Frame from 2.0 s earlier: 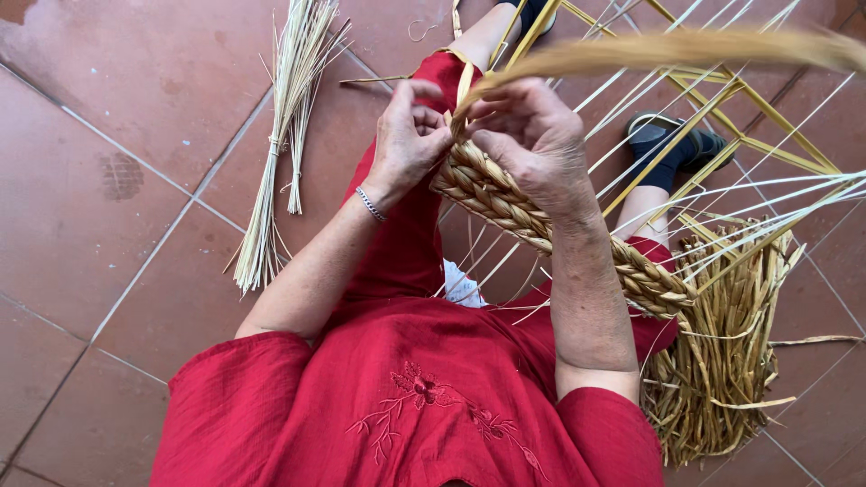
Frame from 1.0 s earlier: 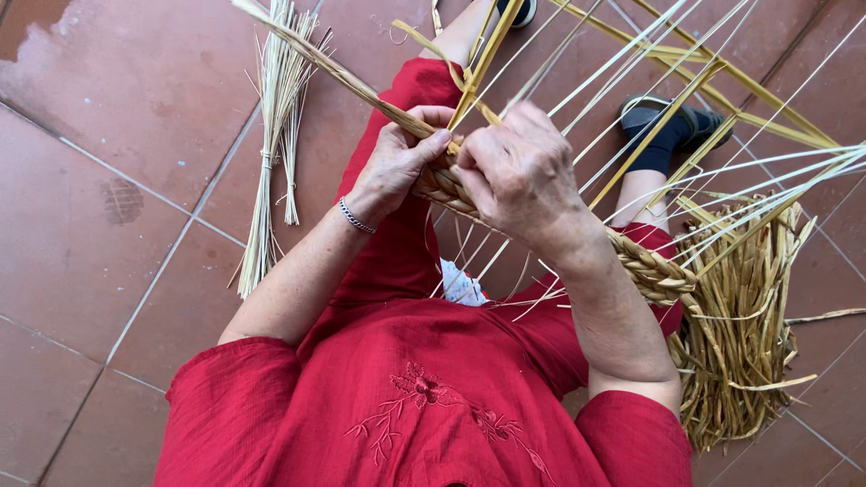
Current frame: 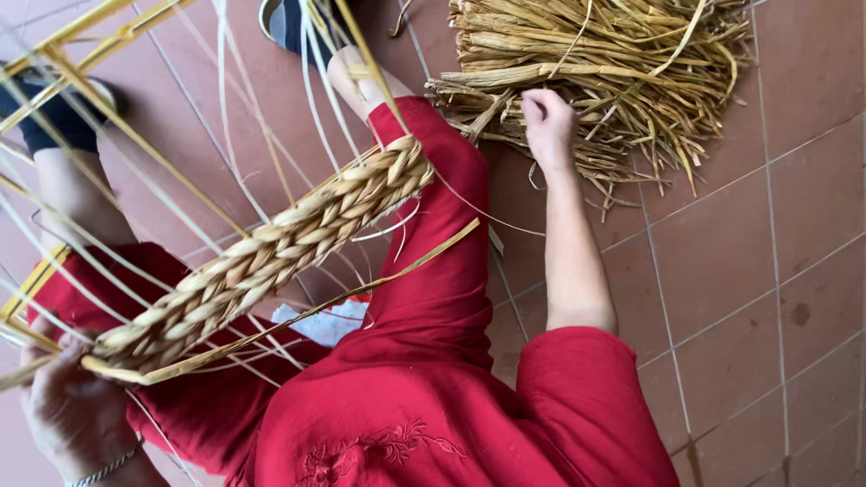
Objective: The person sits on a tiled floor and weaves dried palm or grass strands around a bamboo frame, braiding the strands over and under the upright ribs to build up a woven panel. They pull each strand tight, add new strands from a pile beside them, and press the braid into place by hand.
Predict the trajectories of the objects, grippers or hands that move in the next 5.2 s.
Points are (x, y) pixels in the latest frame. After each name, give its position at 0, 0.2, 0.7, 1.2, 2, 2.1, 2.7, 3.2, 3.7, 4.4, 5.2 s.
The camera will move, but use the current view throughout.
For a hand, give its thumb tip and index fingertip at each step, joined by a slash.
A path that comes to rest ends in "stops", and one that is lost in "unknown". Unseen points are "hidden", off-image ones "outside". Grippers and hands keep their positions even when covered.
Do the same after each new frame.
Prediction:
bamboo frame with woven panel: (268, 257) (267, 267) (268, 273) (264, 223) (209, 232) (201, 238) (242, 216) (236, 219) (208, 230) (230, 226) (230, 229)
long dried golden strand: (20, 376) (3, 393) (1, 395) outside outside outside outside outside (191, 204) (254, 217) (200, 137)
dried tan strand: hidden (584, 72) (575, 68) (396, 115) (226, 207) (228, 208) (291, 175) hidden hidden hidden hidden
left hand: (76, 355)/(56, 330) (65, 364)/(47, 345) (73, 365)/(60, 345) (106, 282)/(77, 259) (96, 293)/(28, 267) (83, 301)/(35, 287) (90, 274)/(49, 266) (80, 267)/(48, 263) (102, 263)/(75, 264) (116, 250)/(74, 233) (181, 270)/(158, 258)
right hand: (523, 94)/(522, 87) (498, 80)/(489, 64) (491, 51)/(485, 44) (291, 158)/(283, 153) (111, 273)/(62, 278) (118, 279)/(65, 283) (118, 228)/(109, 204) (97, 237)/(70, 206) (92, 246)/(89, 236) (185, 260)/(168, 236) (122, 217)/(113, 216)

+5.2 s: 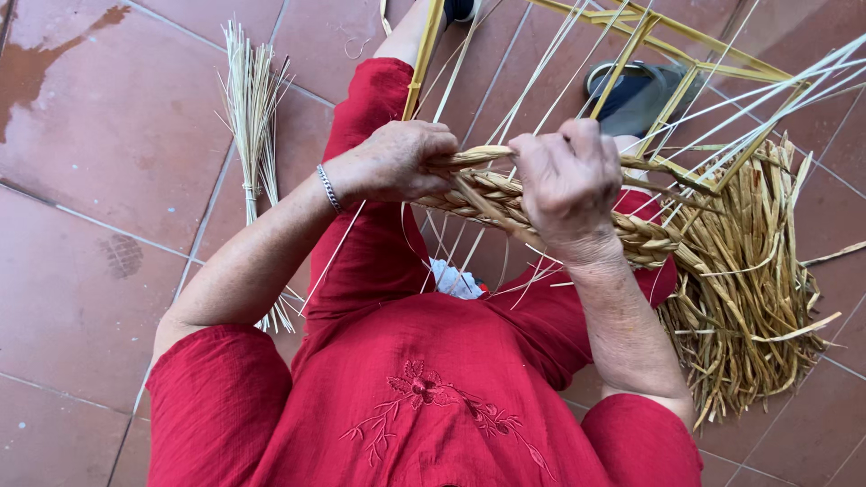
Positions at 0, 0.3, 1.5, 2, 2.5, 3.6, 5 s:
bamboo frame with woven panel: (539, 211) (535, 204) (530, 216) (527, 216) (530, 216) (524, 210) (519, 212)
long dried golden strand: (609, 162) (595, 184) (575, 238) hidden hidden hidden hidden
left hand: (449, 188)/(442, 166) (446, 145)/(457, 129) (436, 140)/(448, 86) (448, 178)/(468, 158) (476, 187)/(457, 168) (462, 152)/(474, 115) (481, 156)/(472, 139)
right hand: (517, 149)/(521, 146) (549, 177)/(568, 174) (553, 237)/(570, 215) (529, 174)/(534, 166) (526, 161)/(535, 158) (501, 217)/(523, 204) (505, 182)/(499, 171)

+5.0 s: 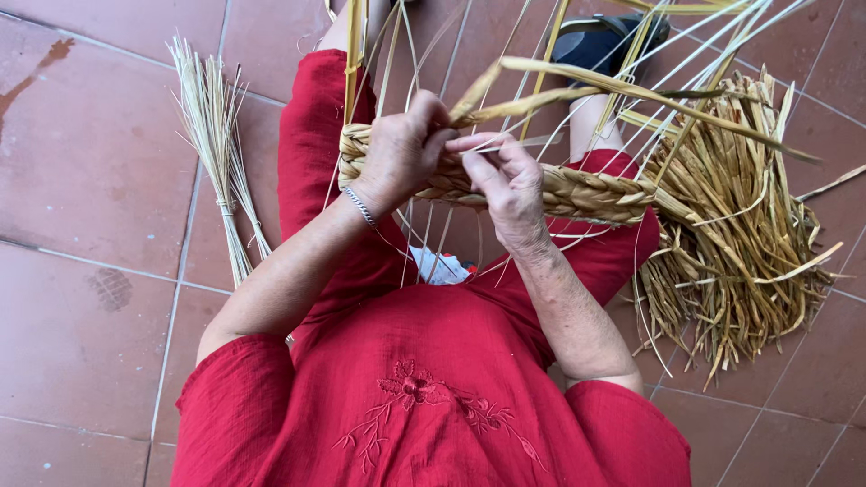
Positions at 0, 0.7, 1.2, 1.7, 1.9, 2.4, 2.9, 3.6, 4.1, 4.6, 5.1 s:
bamboo frame with woven panel: (495, 180) (492, 180) (491, 180) (491, 187) (484, 185) (485, 183) (486, 180) (477, 187) (443, 198) (421, 201) (440, 191)
dried yellow-green strand: hidden hidden hidden hidden hidden hidden hidden hidden hidden (704, 218) (768, 215)
left hand: (448, 127)/(435, 110) (436, 153)/(435, 142) (447, 129)/(443, 113) (436, 136)/(439, 76) (434, 144)/(442, 97) (443, 160)/(448, 147) (453, 136)/(451, 119) (456, 138)/(454, 124) (404, 156)/(403, 134) (369, 162)/(365, 152) (390, 166)/(390, 150)
right hand: (475, 150)/(468, 140) (478, 150)/(486, 123) (473, 167)/(482, 160) (583, 217)/(591, 214) (537, 211)/(550, 197) (521, 148)/(503, 130) (468, 142)/(468, 133) (488, 178)/(511, 186) (688, 203)/(686, 199) (640, 196)/(647, 163) (723, 179)/(749, 168)

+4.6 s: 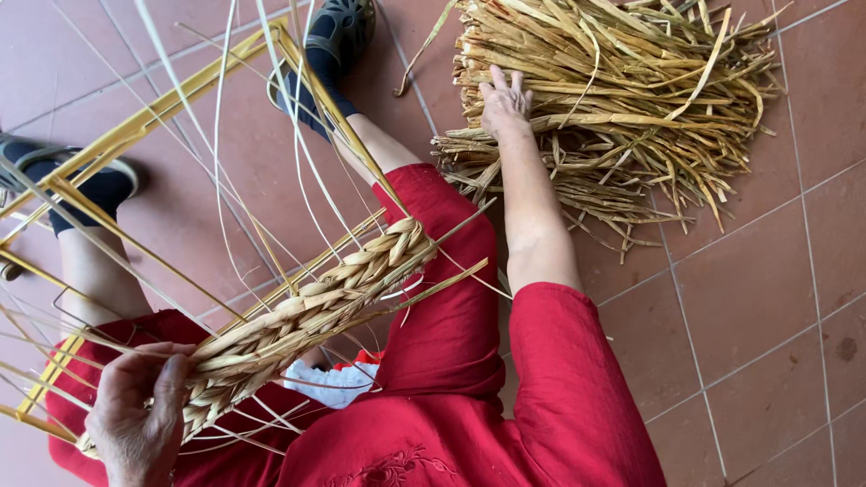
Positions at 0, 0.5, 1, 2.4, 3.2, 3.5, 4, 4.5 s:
bamboo frame with woven panel: (271, 331) (266, 321) (257, 314) (275, 294) (270, 291) (257, 304) (260, 299) (274, 296)
dried yellow-green strand: (568, 81) (568, 83) (359, 274) (393, 235) hidden hidden hidden hidden
left hand: (178, 360)/(169, 354) (193, 352)/(176, 344) (222, 333)/(208, 339) (244, 299)/(233, 278) (215, 270)/(175, 259) (233, 267)/(221, 260) (232, 296)/(213, 299) (240, 258)/(213, 246)
right hand: (492, 114)/(474, 76) (492, 88)/(496, 64) (230, 303)/(232, 300) (326, 305)/(311, 287) (219, 253)/(196, 216) (214, 298)/(196, 300) (248, 264)/(238, 250) (311, 292)/(308, 282)

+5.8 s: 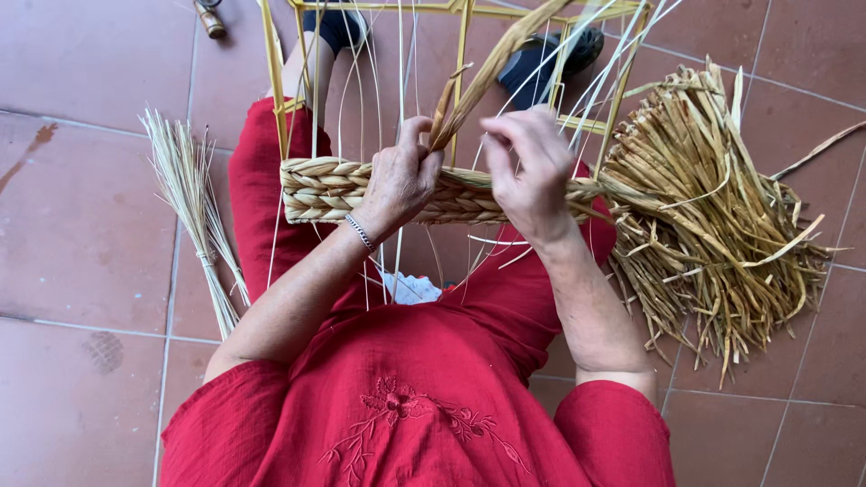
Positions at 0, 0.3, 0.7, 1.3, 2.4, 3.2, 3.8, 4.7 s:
bamboo frame with woven panel: (441, 193) (437, 193) (439, 195) (442, 195) (420, 205) (438, 208) stops
left hand: (436, 150)/(427, 123) (438, 129)/(423, 114) (438, 153)/(455, 134) (290, 133)/(290, 137) (265, 140)/(276, 146) (442, 201)/(462, 182) (444, 183)/(441, 172) (460, 178)/(460, 166)
right hand: (490, 134)/(491, 120) (468, 126)/(465, 104) (466, 136)/(466, 102) (501, 160)/(486, 165) (643, 229)/(640, 219) (502, 241)/(507, 227) (483, 168)/(495, 135) (477, 173)/(492, 161)

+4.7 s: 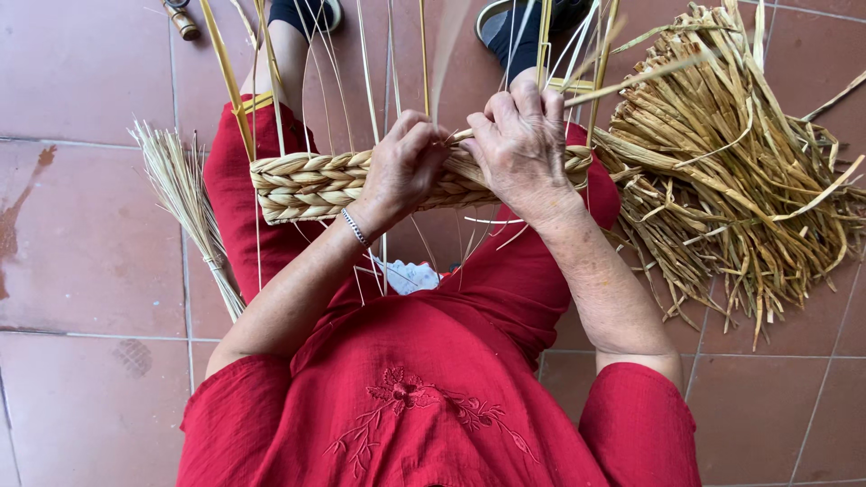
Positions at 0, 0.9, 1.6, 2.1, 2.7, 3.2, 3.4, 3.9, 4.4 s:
left hand: (448, 149)/(446, 136) (451, 148)/(460, 119) (456, 137)/(451, 119) (471, 137)/(460, 126) (468, 161)/(464, 149) (452, 175)/(453, 164) (455, 178)/(449, 167) (468, 136)/(461, 98) (474, 163)/(489, 140)
right hand: (466, 142)/(479, 127) (505, 183)/(525, 171) (511, 134)/(517, 119) (483, 152)/(481, 136) (526, 137)/(534, 118) (484, 159)/(491, 143) (483, 146)/(492, 140) (514, 158)/(530, 161) (534, 182)/(540, 170)

